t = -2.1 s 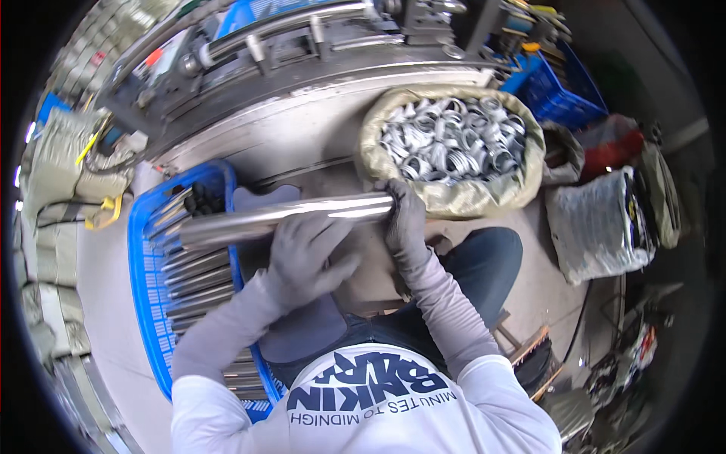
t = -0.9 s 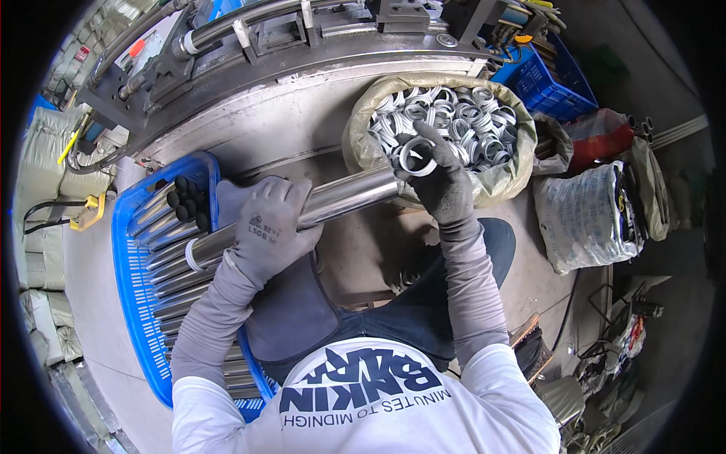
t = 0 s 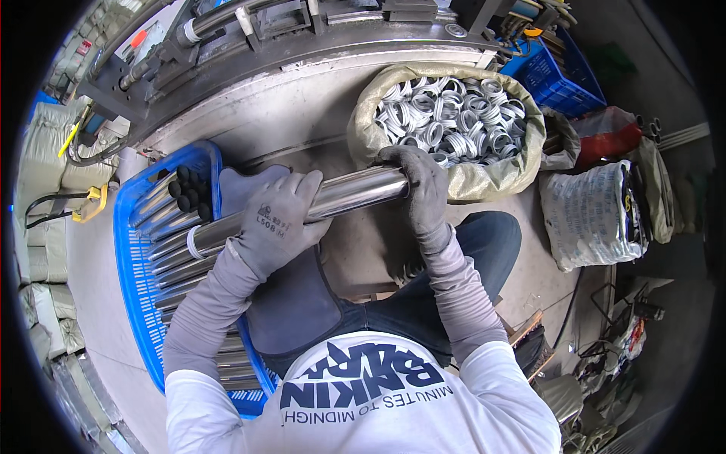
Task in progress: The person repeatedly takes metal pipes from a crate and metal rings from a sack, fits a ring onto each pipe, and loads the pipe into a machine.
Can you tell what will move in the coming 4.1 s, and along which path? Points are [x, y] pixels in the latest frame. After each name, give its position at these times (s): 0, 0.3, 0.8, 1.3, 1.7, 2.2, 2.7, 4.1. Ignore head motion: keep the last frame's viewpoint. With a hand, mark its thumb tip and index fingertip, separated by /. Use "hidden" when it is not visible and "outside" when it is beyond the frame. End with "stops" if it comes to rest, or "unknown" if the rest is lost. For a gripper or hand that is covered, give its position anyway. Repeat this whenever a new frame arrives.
shiny metal pipe: [297, 207] [295, 207] [278, 212] [281, 213] [291, 200] outside outside outside
light grey ring: [195, 242] [193, 241] [186, 258] [183, 259] [181, 252] [170, 31] hidden hidden
light grey ring: [406, 182] [399, 178] [385, 172] [384, 176] [385, 171] outside outside outside
left hand: [323, 218]/[318, 177] [322, 220]/[318, 180] [294, 227]/[285, 195] [292, 232]/[285, 193] [288, 224]/[284, 178] outside [227, 111]/[231, 82] [327, 220]/[316, 195]
right hand: [408, 160]/[388, 156] [397, 162]/[379, 161] [430, 164]/[437, 155] [447, 149]/[460, 119] [482, 135]/[460, 110] [465, 142]/[452, 122] [444, 160]/[436, 139] [386, 169]/[368, 169]

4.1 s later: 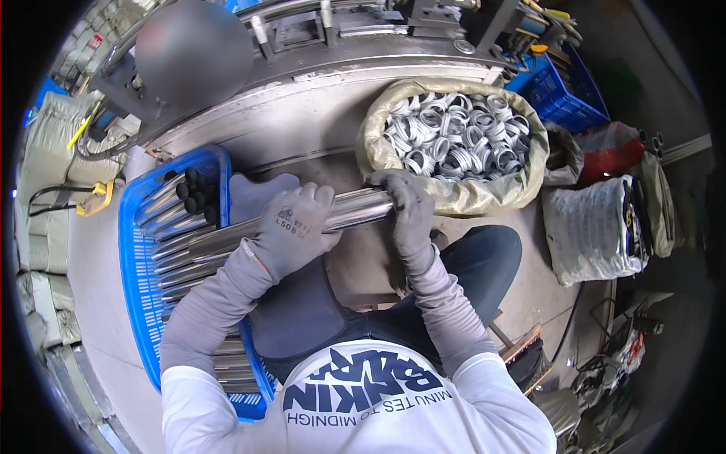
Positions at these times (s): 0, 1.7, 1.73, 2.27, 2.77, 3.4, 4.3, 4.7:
shiny metal pipe: [293, 222] [312, 212] [312, 212] [308, 212] [298, 208] [299, 212] [294, 184] [281, 0]
light grey ring: hidden [205, 244] [205, 245] [204, 242] [200, 255] [197, 253] [194, 234] [183, 44]
light grey ring: hidden [418, 190] [418, 191] [406, 182] [394, 174] [395, 181] [399, 153] outside
light grey ring: hidden hidden hidden hidden hidden [465, 174] [454, 183] [464, 169]
left hand: [335, 230]/[325, 205] [328, 226]/[324, 197] [329, 227]/[324, 197] [329, 227]/[327, 195] [308, 226]/[302, 189] [308, 229]/[303, 191] [300, 205]/[297, 163] [297, 14]/outside
right hand: [395, 183]/[378, 182] [434, 174]/[399, 168] [437, 171]/[399, 167] [411, 168]/[391, 170] [435, 134]/[445, 129] [468, 173]/[467, 161] [455, 177]/[447, 177] [446, 170]/[453, 163]

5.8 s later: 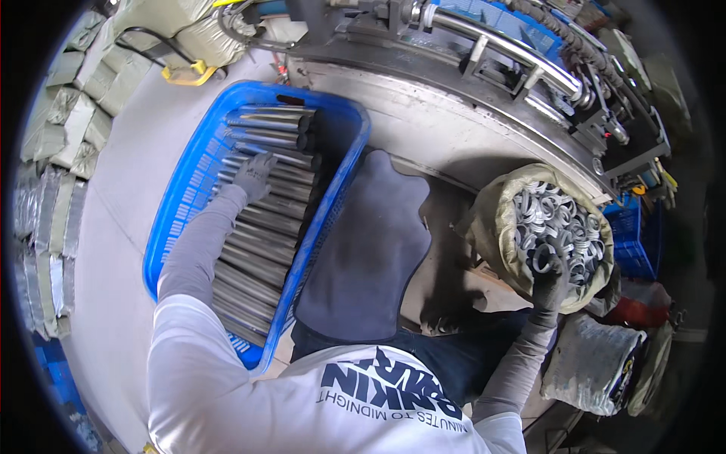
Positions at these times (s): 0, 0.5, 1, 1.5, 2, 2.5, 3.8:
shiny metal pipe: hidden hidden [377, 167] [439, 233] [431, 232] [458, 193] [436, 230]
light grey ring: [543, 258] [530, 253] [528, 250] [525, 259] [528, 251] [530, 244] [330, 207]
left hand: [264, 188]/[269, 158] [294, 170]/[299, 157] [376, 186]/[392, 146] [439, 255]/[451, 222] [435, 252]/[447, 222] [446, 207]/[448, 177] [445, 250]/[460, 220]
right hand: [551, 252]/[545, 238] [518, 257]/[528, 243] [543, 237]/[525, 227] [529, 247]/[521, 238] [529, 244]/[509, 235] [537, 232]/[526, 221] [543, 248]/[525, 231]

